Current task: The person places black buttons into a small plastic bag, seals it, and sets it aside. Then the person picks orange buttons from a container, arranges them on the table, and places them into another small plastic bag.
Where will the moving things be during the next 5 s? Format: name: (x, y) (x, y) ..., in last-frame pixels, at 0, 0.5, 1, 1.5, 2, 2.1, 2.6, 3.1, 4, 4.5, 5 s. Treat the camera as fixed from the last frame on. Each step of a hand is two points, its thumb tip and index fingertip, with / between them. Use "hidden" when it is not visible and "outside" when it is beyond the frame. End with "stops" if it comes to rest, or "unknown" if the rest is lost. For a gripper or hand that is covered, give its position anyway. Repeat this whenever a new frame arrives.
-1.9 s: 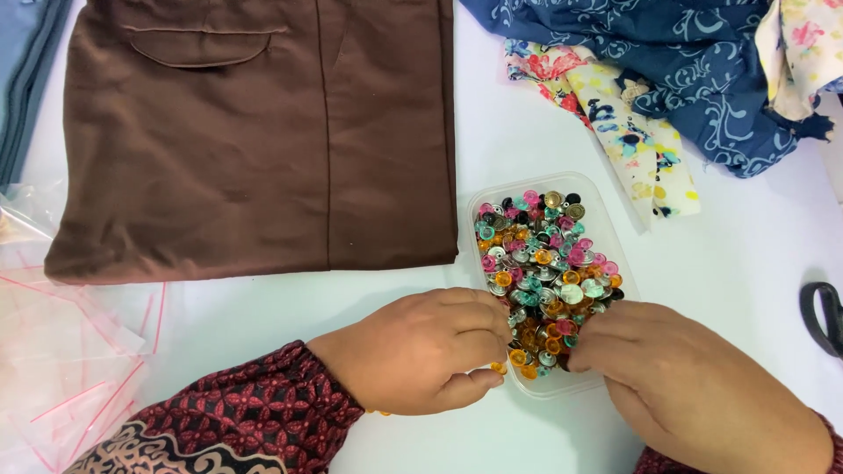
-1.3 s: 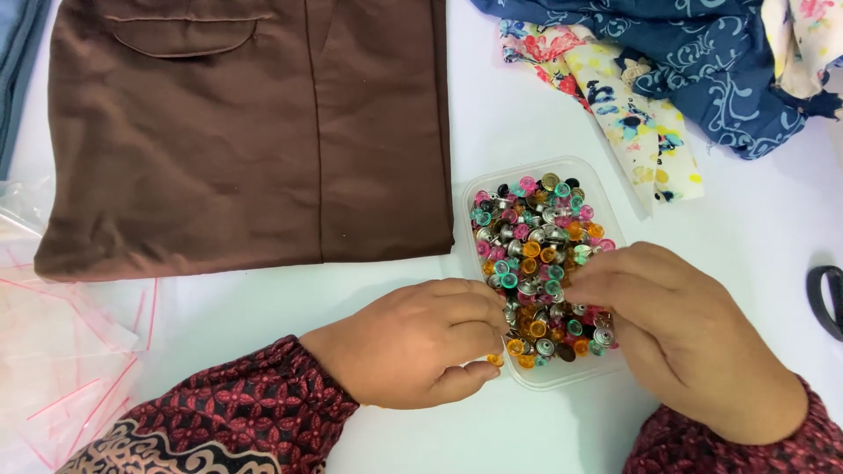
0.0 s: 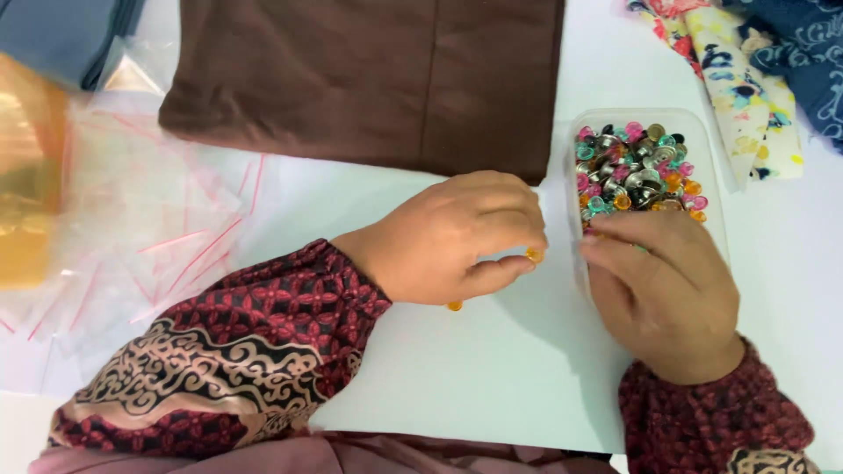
orange button: (533, 254) (418, 285) (424, 288) (419, 290) (419, 290) (419, 290) (419, 290) (419, 290) (419, 290) (419, 290) hidden
orange button: hidden hidden (486, 300) (462, 280) hidden hidden hidden hidden hidden hidden hidden
orange button: hidden hidden hidden hidden hidden hidden hidden hidden (587, 230) (417, 237) hidden
left hand: (540, 254)/(532, 256) (421, 287)/(428, 273) (416, 290)/(432, 263) (416, 286)/(428, 261) (540, 239)/(559, 224) (593, 236)/(607, 221) (585, 242)/(596, 227) (601, 238)/(605, 233) (589, 223)/(589, 223) (415, 239)/(413, 237) (406, 288)/(389, 285)
right hand: (595, 247)/(585, 247) (470, 279)/(458, 275) (491, 304)/(472, 275) (472, 281)/(455, 272) (648, 220)/(618, 203) (678, 219)/(650, 206) (633, 237)/(633, 231) (609, 249)/(603, 235) (631, 214)/(632, 201) (472, 332)/(470, 326) (459, 306)/(454, 290)

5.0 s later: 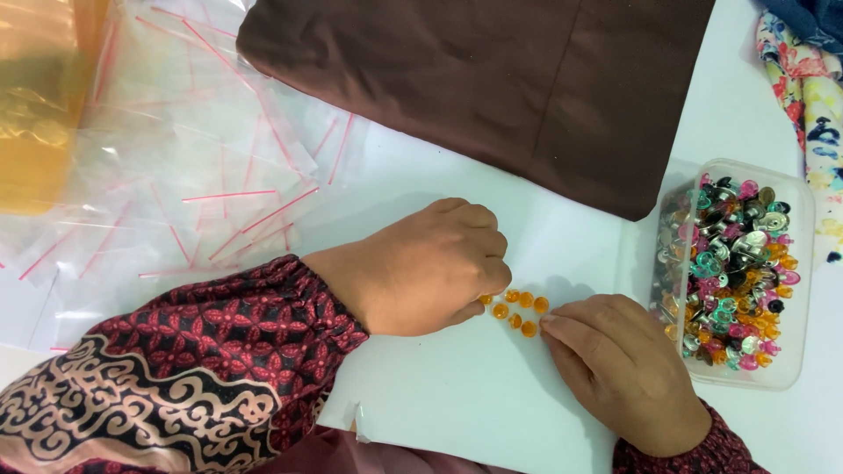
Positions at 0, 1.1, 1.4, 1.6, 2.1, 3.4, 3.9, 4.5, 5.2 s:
orange button: hidden hidden hidden hidden hidden (746, 337) (723, 330) (478, 253) (495, 265)
orange button: hidden hidden hidden hidden hidden (759, 341) (684, 312) (508, 261) hidden
left hand: (481, 302)/(466, 295) (490, 291)/(492, 292) (491, 291)/(494, 292) (490, 295)/(493, 291) (585, 326)/(593, 318) (748, 342)/(758, 331) (723, 327)/(736, 329) (479, 256)/(478, 248) (481, 255)/(483, 268)
right hand: (542, 335)/(548, 321) (546, 332)/(548, 317) (542, 330)/(548, 305) (549, 327)/(553, 297) (654, 356)/(641, 332) (763, 354)/(727, 336) (691, 322)/(685, 324) (517, 262)/(512, 256) (531, 282)/(506, 264)

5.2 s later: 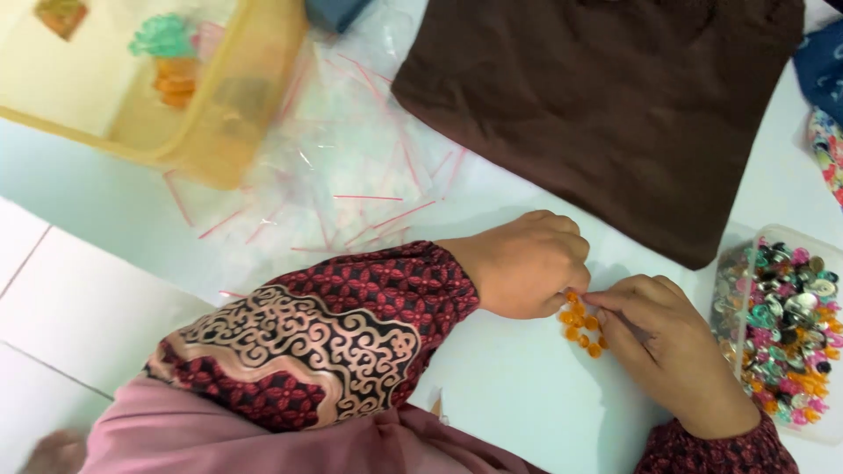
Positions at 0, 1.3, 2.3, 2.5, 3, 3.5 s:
small clear zip bag: hidden (387, 214) (633, 214) (642, 214) (629, 205) (632, 209)
left hand: (561, 287)/(561, 299) (381, 273)/(375, 210) (599, 203)/(593, 217) (610, 212)/(602, 227) (616, 224)/(619, 232) (632, 282)/(634, 270)
right hand: (606, 317)/(583, 299) (407, 175)/(408, 165) (646, 280)/(671, 262) (597, 276)/(625, 262) (620, 268)/(639, 254) (643, 267)/(642, 266)

